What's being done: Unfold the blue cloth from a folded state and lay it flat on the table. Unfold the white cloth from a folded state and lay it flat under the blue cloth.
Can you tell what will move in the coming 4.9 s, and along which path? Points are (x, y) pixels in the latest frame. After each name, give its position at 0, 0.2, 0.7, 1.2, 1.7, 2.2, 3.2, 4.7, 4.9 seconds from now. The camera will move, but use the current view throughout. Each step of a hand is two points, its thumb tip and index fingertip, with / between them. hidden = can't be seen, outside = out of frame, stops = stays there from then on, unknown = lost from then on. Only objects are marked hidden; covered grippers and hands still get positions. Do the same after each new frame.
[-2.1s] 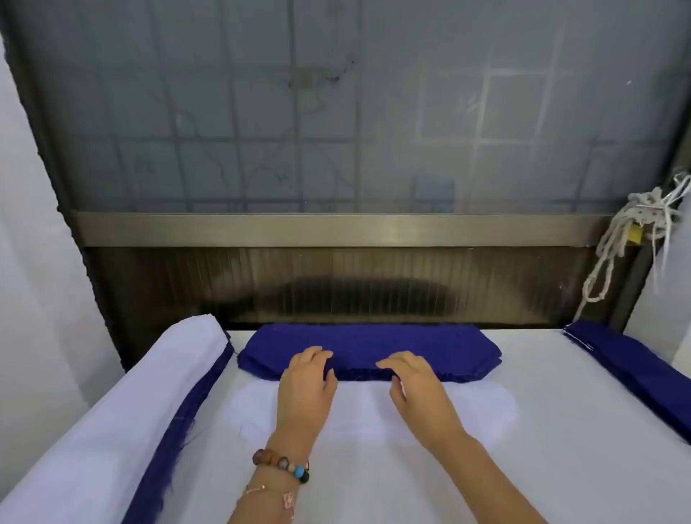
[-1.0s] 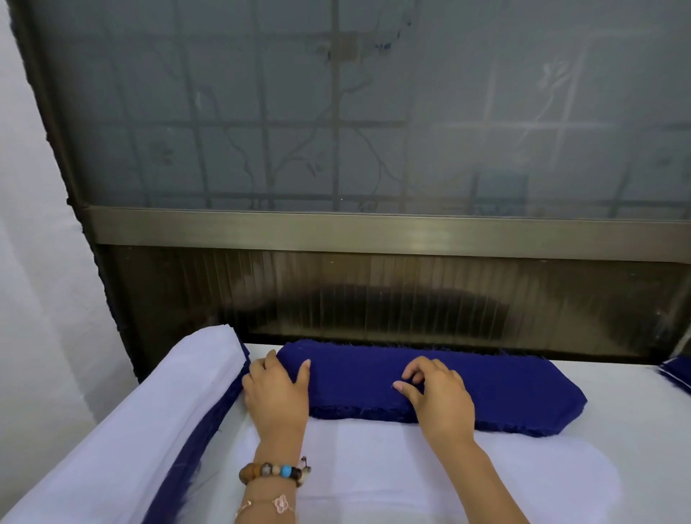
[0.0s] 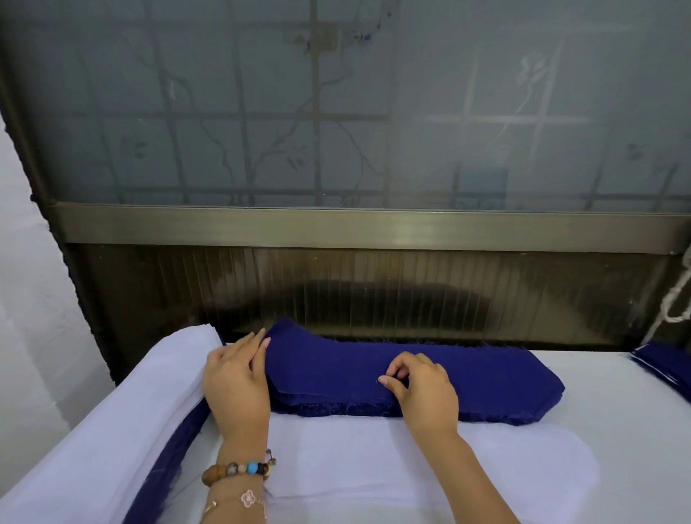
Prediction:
blue cloth piece: (399, 375) (400, 373) (389, 375) (391, 372) (392, 381) outside outside outside outside
white cloth piece: (399, 461) (399, 461) (399, 461) (399, 461) (399, 461) (399, 461) (399, 461) (399, 461) (418, 463)
left hand: (259, 345)/(258, 336) (259, 337)/(256, 320) (257, 357)/(260, 350) (262, 356)/(262, 355) (241, 371)/(242, 378) (206, 512)/(202, 511) outside/(226, 518) (275, 433)/(264, 410) (264, 434)/(260, 419)
right hand: (377, 371)/(389, 371) (379, 371)/(399, 330) (435, 366)/(440, 350) (514, 362)/(533, 381) (552, 361)/(559, 350) (645, 522)/(625, 523) outside (478, 454)/(483, 442) (487, 443)/(485, 434)

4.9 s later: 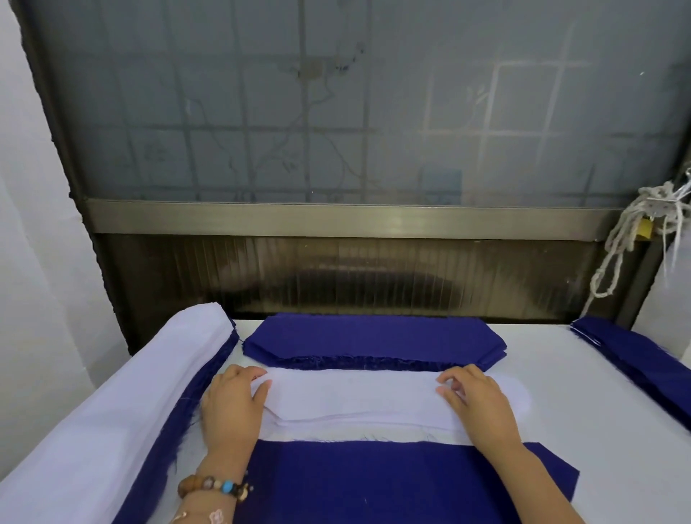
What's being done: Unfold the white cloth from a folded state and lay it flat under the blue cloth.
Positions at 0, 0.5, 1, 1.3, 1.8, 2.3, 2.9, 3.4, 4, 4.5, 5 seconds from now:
white cloth piece: (383, 395) (382, 393) (381, 391) (382, 392) (384, 394) (397, 413) (385, 455) (388, 478) stops
left hand: (264, 380)/(261, 370) (260, 372)/(257, 380) (258, 370)/(269, 360) (262, 377)/(265, 371) (268, 379)/(270, 387) (256, 389)/(258, 397) (227, 431)/(217, 450) (240, 454)/(240, 453) (234, 451)/(243, 445) (229, 457)/(245, 433) (218, 457)/(248, 438)
right hand: (439, 384)/(438, 378) (436, 382)/(437, 370) (444, 381)/(442, 366) (489, 381)/(500, 370) (508, 374)/(515, 385) (551, 403)/(561, 396) (544, 443)/(555, 456) (542, 459)/(550, 472) (544, 464)/(545, 466) (555, 471)/(541, 441) (551, 462)/(541, 439)

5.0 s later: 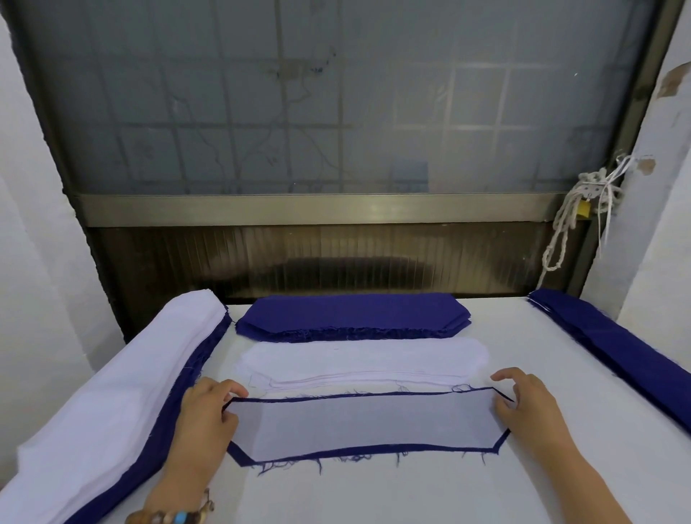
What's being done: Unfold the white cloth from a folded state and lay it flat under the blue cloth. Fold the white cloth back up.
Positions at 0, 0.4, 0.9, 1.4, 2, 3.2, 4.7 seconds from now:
left hand: (221, 416)/(246, 398) (264, 415)/(259, 422) (288, 357)/(290, 356) (325, 348)/(323, 334) (320, 349)/(323, 346) (294, 346)/(288, 351) (268, 350)/(259, 363)
right hand: (501, 401)/(493, 384) (474, 403)/(474, 402) (442, 348)/(436, 347) (363, 354)/(365, 350) (363, 354)/(367, 340) (364, 353)/(365, 323) (467, 351)/(478, 360)

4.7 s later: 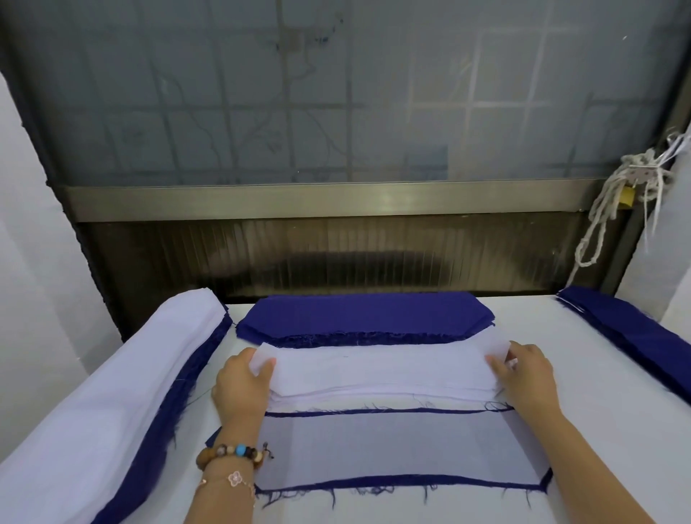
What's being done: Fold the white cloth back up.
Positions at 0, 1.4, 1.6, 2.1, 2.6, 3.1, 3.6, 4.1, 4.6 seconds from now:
white cloth piece: (380, 367) (381, 387) (380, 423) (377, 425) (380, 435) stops
left hand: (269, 357)/(260, 371) (244, 387)/(241, 384) (244, 412)/(246, 403) (231, 410)/(235, 393) (231, 427)/(230, 409) (229, 425)/(227, 412) (226, 429)/(240, 404) (282, 449)/(272, 442) (286, 362)/(292, 355)
right hand: (492, 358)/(505, 370) (538, 393)/(550, 403) (539, 428)/(552, 438) (526, 418)/(542, 431) (533, 421)/(540, 432) (533, 424)/(537, 422) (539, 423)/(533, 417) (504, 436)/(501, 437) (464, 365)/(457, 366)

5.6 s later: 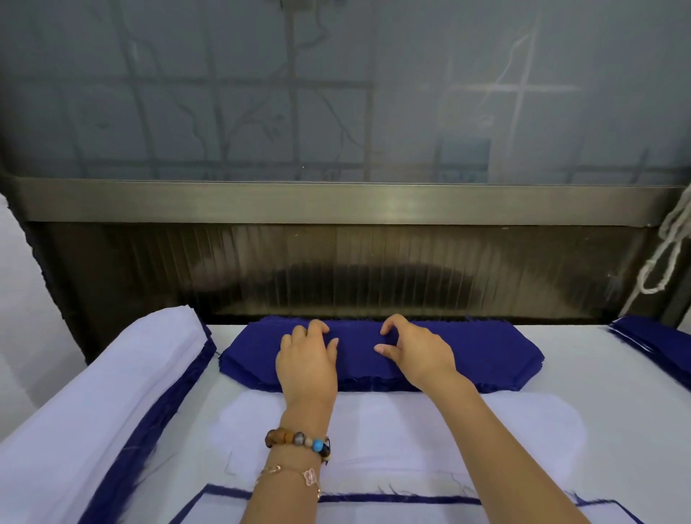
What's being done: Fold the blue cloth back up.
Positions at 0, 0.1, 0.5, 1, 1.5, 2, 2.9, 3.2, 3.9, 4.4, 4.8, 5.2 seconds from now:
blue cloth piece: (380, 350) (380, 350) (381, 350) (379, 350) (373, 346) (382, 348) (404, 478) (403, 521) outside (406, 523) (405, 520) (405, 518)
left hand: (333, 332)/(322, 322) (335, 333)/(326, 325) (346, 335)/(334, 340) (341, 346)/(355, 315) (277, 339)/(266, 330) (252, 343)/(246, 345) (202, 456)/(182, 485) (190, 507)/outside (190, 517)/(181, 501) outside outside/(200, 518) outside/(224, 521)
right hand: (376, 341)/(385, 328) (376, 341)/(385, 334) (375, 343)/(383, 340) (379, 346)/(364, 328) (459, 338)/(463, 326) (509, 337)/(516, 338) (623, 467)/(611, 455) (632, 509)/(620, 512) (633, 507)/(640, 478) outside/(614, 512) outside/(622, 510) (643, 519)/(629, 512)

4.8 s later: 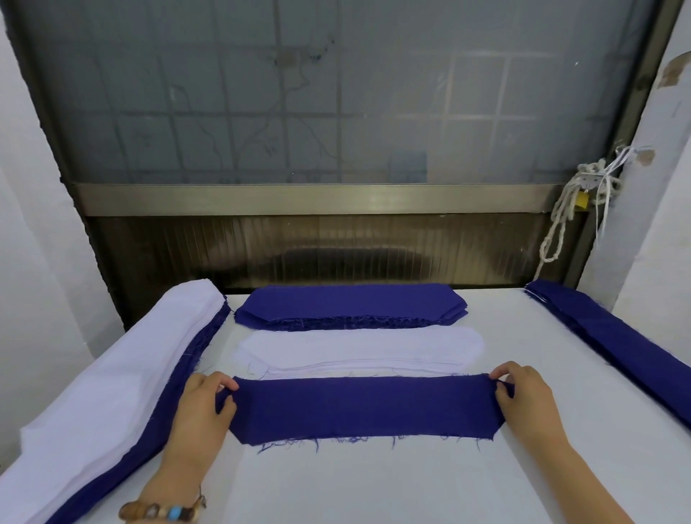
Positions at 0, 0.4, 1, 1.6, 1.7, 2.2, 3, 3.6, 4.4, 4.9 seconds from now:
left hand: (226, 403)/(234, 392) (231, 400)/(251, 387) (256, 398)/(261, 399) (335, 295)/(339, 291) (341, 296)/(342, 299) (340, 293)/(335, 289) (323, 295)/(320, 292) (308, 298)/(308, 291) (258, 295)/(253, 295) (255, 302)/(257, 308)
right hand: (507, 389)/(492, 381) (504, 385)/(497, 382) (482, 379)/(471, 382) (355, 299)/(349, 292) (353, 297)/(351, 296) (350, 293)/(357, 288) (364, 292)/(364, 281) (435, 297)/(447, 296) (453, 294)/(454, 296) (477, 304)/(478, 305)

